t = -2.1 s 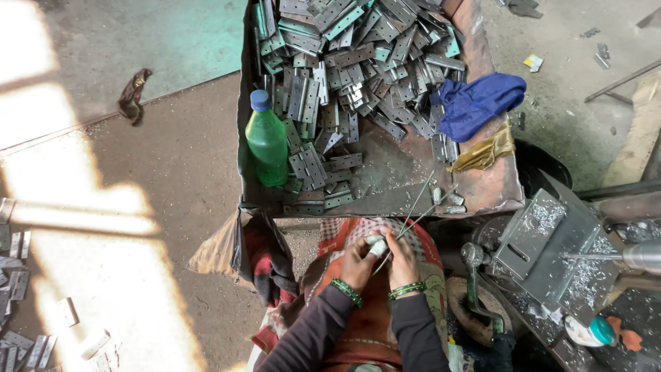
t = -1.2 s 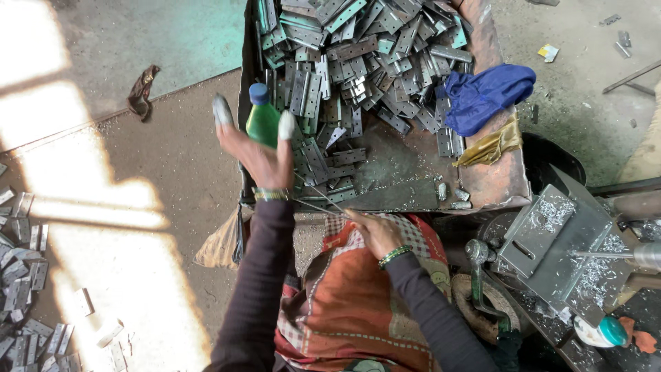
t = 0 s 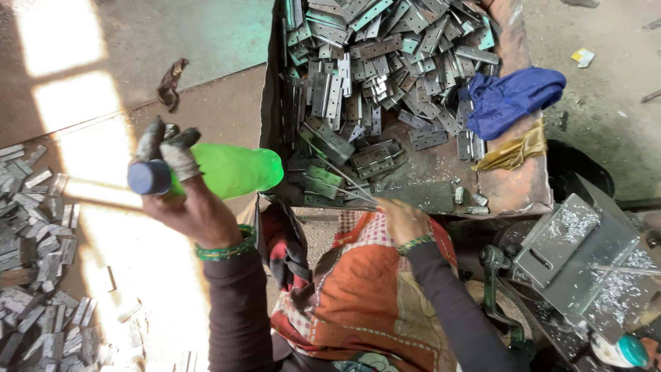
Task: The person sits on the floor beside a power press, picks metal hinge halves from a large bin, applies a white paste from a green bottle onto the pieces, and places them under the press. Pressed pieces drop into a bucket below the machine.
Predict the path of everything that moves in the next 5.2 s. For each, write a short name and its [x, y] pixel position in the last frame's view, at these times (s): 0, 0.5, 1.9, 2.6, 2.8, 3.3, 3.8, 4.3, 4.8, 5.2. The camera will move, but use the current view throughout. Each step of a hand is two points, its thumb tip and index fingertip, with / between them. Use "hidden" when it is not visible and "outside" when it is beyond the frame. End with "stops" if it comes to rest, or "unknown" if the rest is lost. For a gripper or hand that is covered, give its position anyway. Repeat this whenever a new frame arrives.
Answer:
green plastic bottle with blue cap: [215, 172] [205, 177] [196, 185] [229, 174] [233, 171] [267, 168] [259, 162] [204, 165] [191, 178] [112, 200]
pair of thin metal rods: [343, 183] [332, 188] [355, 185] [325, 180] [347, 188] [451, 190] [381, 199] [334, 161] [348, 167] [368, 168]
left hand: [171, 146]/[156, 125] [185, 158]/[169, 143] [159, 169]/[144, 154] [213, 158]/[192, 141] [212, 152]/[195, 137] [272, 147]/[254, 138] [249, 140]/[235, 131] [155, 158]/[143, 142] [134, 174]/[118, 158] [35, 203]/outside
right hand: [384, 208]/[380, 201] [361, 215]/[362, 215] [398, 219]/[391, 207] [358, 204]/[357, 198] [388, 212]/[387, 205] [467, 219]/[468, 221] [413, 229]/[413, 224] [373, 203]/[369, 199] [383, 192]/[381, 186] [409, 189]/[407, 185]

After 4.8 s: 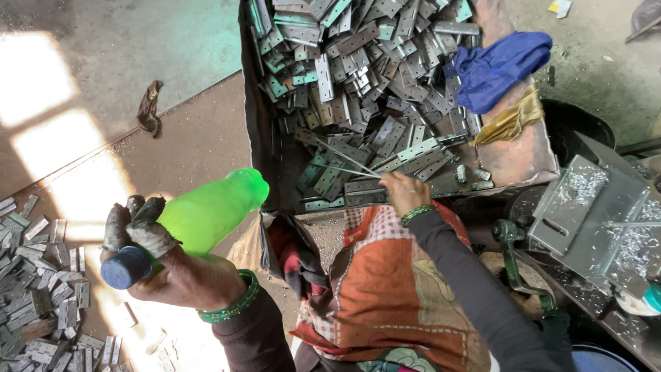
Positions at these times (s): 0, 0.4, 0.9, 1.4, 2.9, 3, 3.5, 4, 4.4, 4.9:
green plastic bottle with blue cap: [196, 221] [126, 256] [175, 233] [269, 168] [288, 164] stops
pair of thin metal rods: [347, 163] [368, 161] [330, 198] [372, 178] [452, 131] [473, 127] [354, 119] [303, 140] [300, 145] [300, 145]
left hand: [138, 228]/[119, 213] [48, 275]/[11, 289] [112, 256]/[94, 243] [267, 137]/[247, 134] [289, 153]/[263, 138] [296, 153]/[268, 136] [291, 166]/[259, 144] [291, 169]/[262, 154] [279, 185]/[246, 175] [339, 217]/[314, 188]
right hand: [387, 181]/[383, 176] [413, 175]/[410, 170] [375, 211]/[369, 207] [415, 190]/[413, 185] [492, 181]/[491, 178] [504, 183]/[504, 173] [362, 170]/[362, 156] [309, 168]/[310, 152] [328, 196]/[324, 190] [401, 241]/[399, 254]

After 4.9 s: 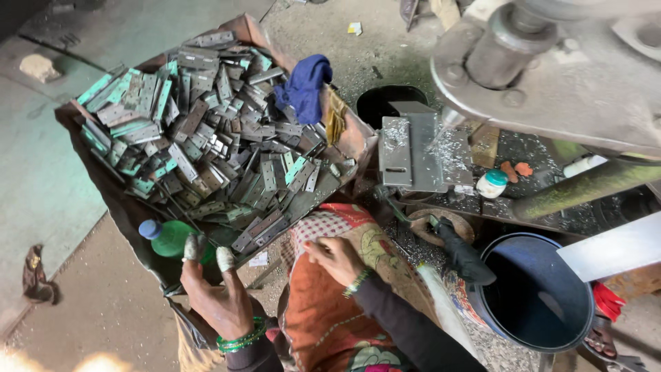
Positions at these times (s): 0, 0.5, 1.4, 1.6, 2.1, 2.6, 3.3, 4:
machine lever with black wrapped handle: [444, 229] [445, 233] [440, 236] [438, 238] [443, 242] [439, 241] [435, 245] [429, 249]
steel hinge: [268, 227] [256, 228] [397, 175] [407, 176] [423, 170] [421, 171] [423, 167] [421, 155]
left hand: [224, 251]/[190, 241] [261, 229]/[245, 222] [401, 181]/[387, 164] [404, 191]/[398, 164] [425, 193]/[410, 161] [423, 191]/[412, 157] [415, 192]/[413, 169] [412, 178]/[413, 157]
right hand: [306, 246]/[314, 258] [457, 271]/[472, 241] [445, 267]/[463, 251] [439, 266]/[461, 251] [441, 261]/[464, 259] [442, 260]/[464, 263] [433, 268]/[455, 262] [424, 265]/[442, 253]

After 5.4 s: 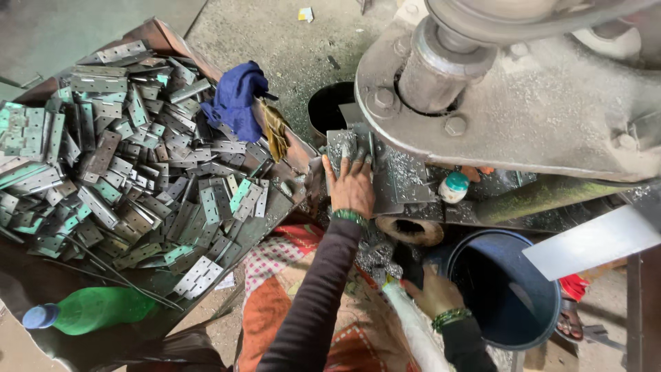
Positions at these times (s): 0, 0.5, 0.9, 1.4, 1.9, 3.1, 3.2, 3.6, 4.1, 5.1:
steel hinge: [375, 153] [374, 147] [387, 201] [389, 194] [390, 184] [379, 180] [379, 179] [379, 167] [377, 158] [378, 151]
left hand: [364, 175]/[365, 161] [365, 167]/[367, 150] [371, 225]/[371, 202] [387, 207]/[379, 189] [390, 216]/[377, 179] [379, 210]/[369, 183] [376, 211]/[369, 180] [374, 194]/[368, 171] [370, 181]/[367, 157] [367, 171]/[367, 149]

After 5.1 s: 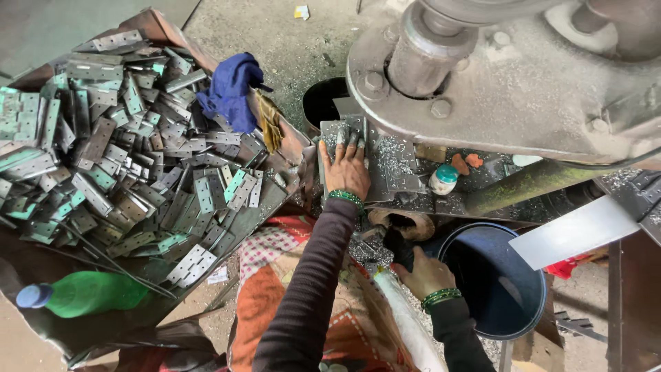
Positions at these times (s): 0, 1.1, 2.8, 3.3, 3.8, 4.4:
steel hinge: [194, 268] [194, 268] [194, 268] [194, 268] [194, 268] [172, 246]
left hand: [359, 162]/[359, 141] [360, 170]/[361, 150] [239, 258]/[247, 235] [242, 260]/[251, 232] [234, 242]/[223, 227] [195, 255]/[197, 242]
right hand: [395, 270]/[416, 257] [393, 265]/[417, 251] outside unknown

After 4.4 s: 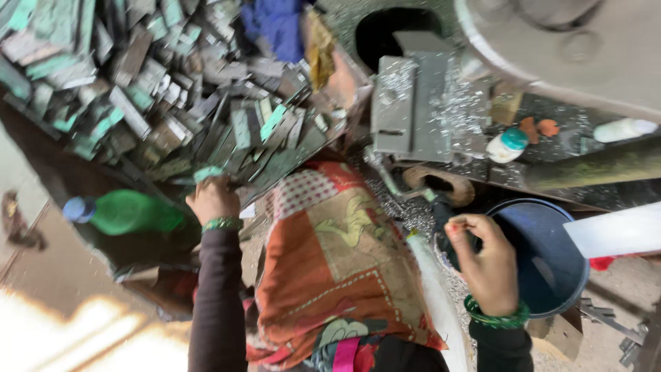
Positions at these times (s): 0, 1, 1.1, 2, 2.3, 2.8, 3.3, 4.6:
steel hinge: [210, 176] [431, 124] [430, 119] [433, 121] [433, 121] [432, 107] [430, 100] [432, 96]
left hand: [231, 188]/[233, 175] [430, 158]/[417, 123] [432, 153]/[418, 119] [421, 157]/[419, 123] [423, 153]/[419, 121] [421, 141]/[418, 114] [419, 131]/[416, 104] [415, 112]/[420, 84]
right hand: [454, 233]/[457, 222] [439, 226]/[465, 229] [435, 229]/[460, 229] [431, 230]/[447, 228] [425, 232]/[448, 226] [429, 230]/[447, 229] [429, 231]/[452, 227] [421, 232]/[437, 227]

